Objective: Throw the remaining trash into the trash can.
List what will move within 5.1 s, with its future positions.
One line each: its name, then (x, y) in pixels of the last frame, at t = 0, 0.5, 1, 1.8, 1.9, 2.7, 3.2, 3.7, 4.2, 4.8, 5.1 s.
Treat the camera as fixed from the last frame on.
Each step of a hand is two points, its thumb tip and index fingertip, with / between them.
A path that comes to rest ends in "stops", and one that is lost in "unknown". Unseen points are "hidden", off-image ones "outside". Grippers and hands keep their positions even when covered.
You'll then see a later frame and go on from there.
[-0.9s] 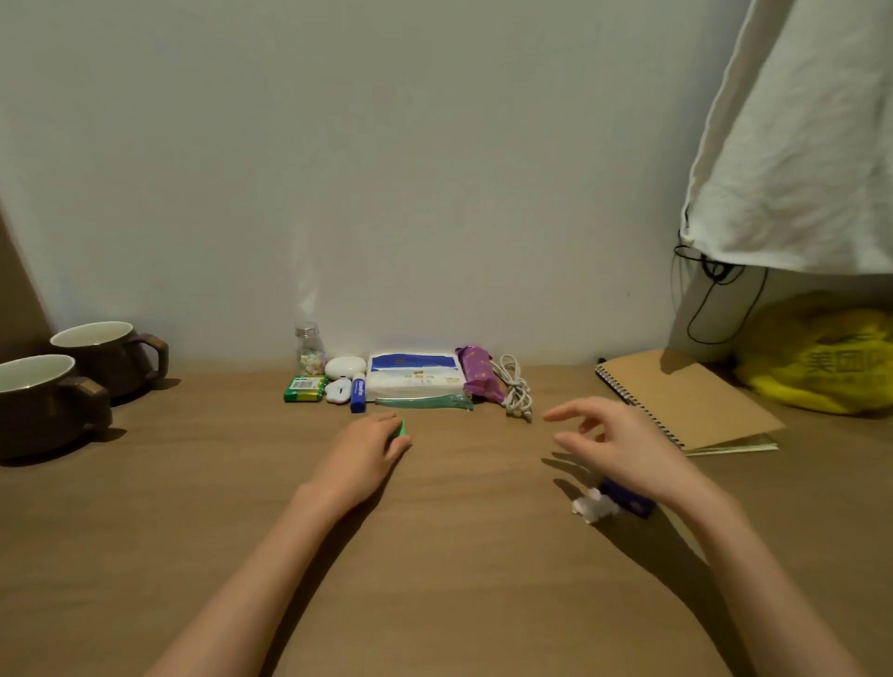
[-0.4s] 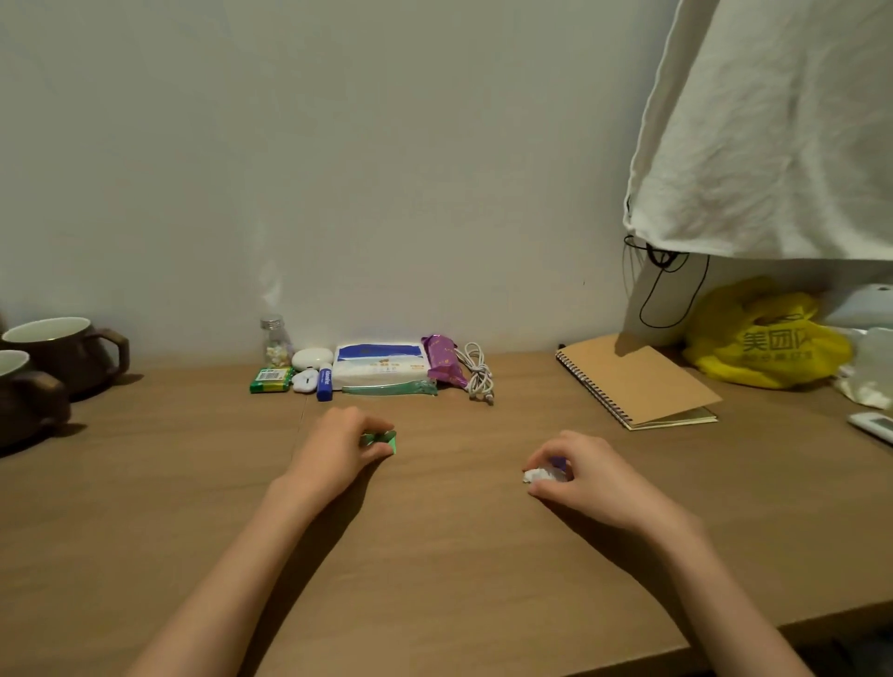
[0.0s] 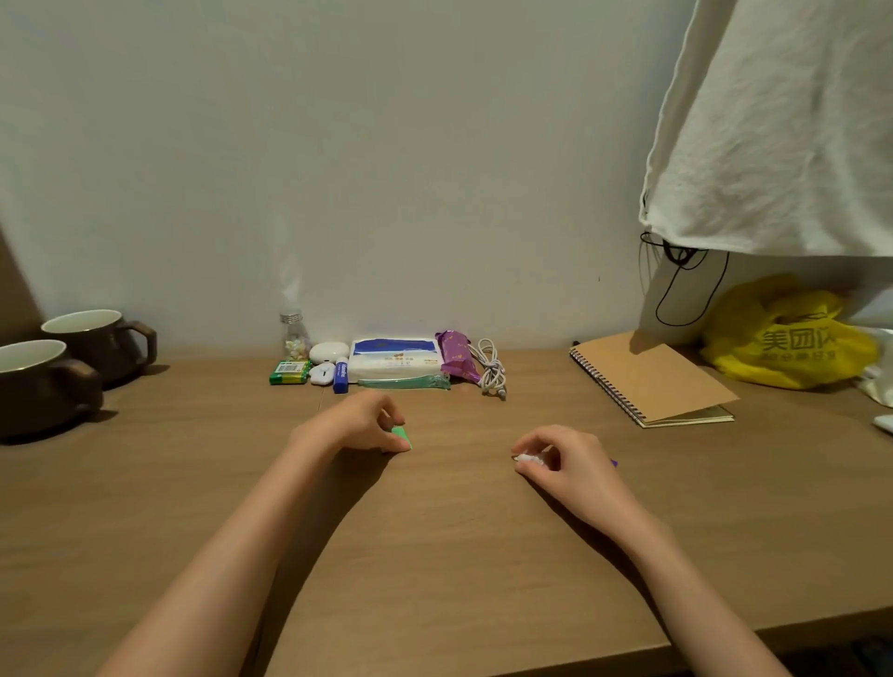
green wrapper: (400, 436) (364, 457) outside outside outside outside stops
crumpled white paper scrap: (529, 459) (492, 470) outside outside outside hidden hidden hidden hidden hidden hidden
flat purple wrapper with white back: (613, 463) (613, 463) (613, 463) (613, 463) (613, 463) (613, 463) (585, 465) (539, 486) (417, 570) (405, 621) (369, 676)
left hand: (411, 443)/(403, 419) (376, 434)/(381, 417) outside outside outside outside (356, 626)/(365, 561) (347, 621)/(361, 571) (398, 590)/(372, 518) outside/(417, 561) outside/(366, 642)
right hand: (516, 461)/(511, 451) (489, 470)/(489, 465) outside outside outside outside (566, 478)/(565, 445) (528, 498)/(526, 472) (444, 550)/(412, 517) (470, 531)/(451, 497) (440, 556)/(426, 526)

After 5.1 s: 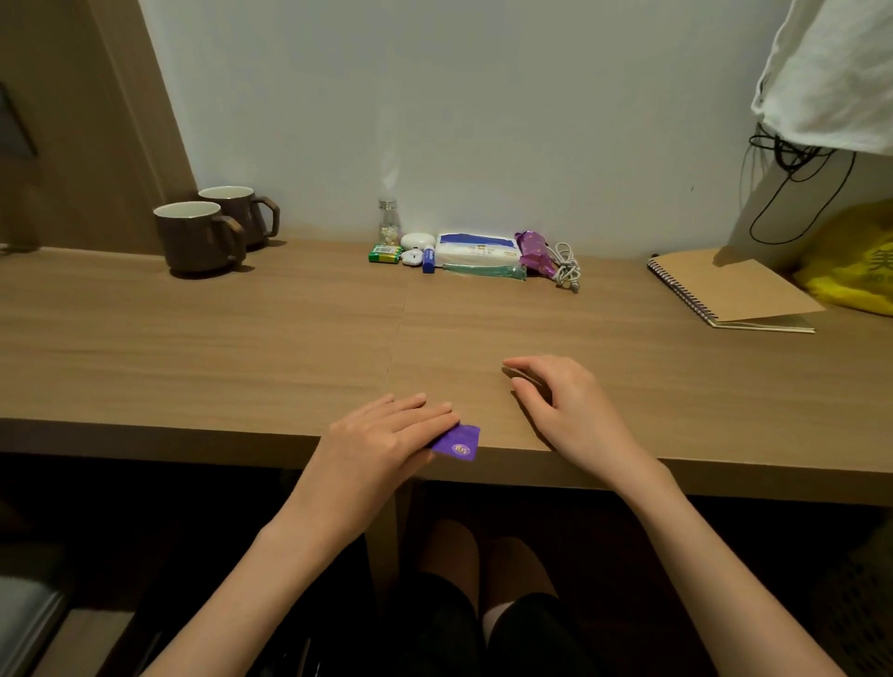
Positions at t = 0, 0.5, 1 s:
flat purple wrapper with white back: (456, 441) (140, 498) (181, 624)
left hand: (437, 465)/(456, 417) (168, 492)/(170, 490) (196, 621)/(184, 636)
right hand: (515, 378)/(503, 360) (335, 427)/(341, 388) (240, 428)/(264, 389)

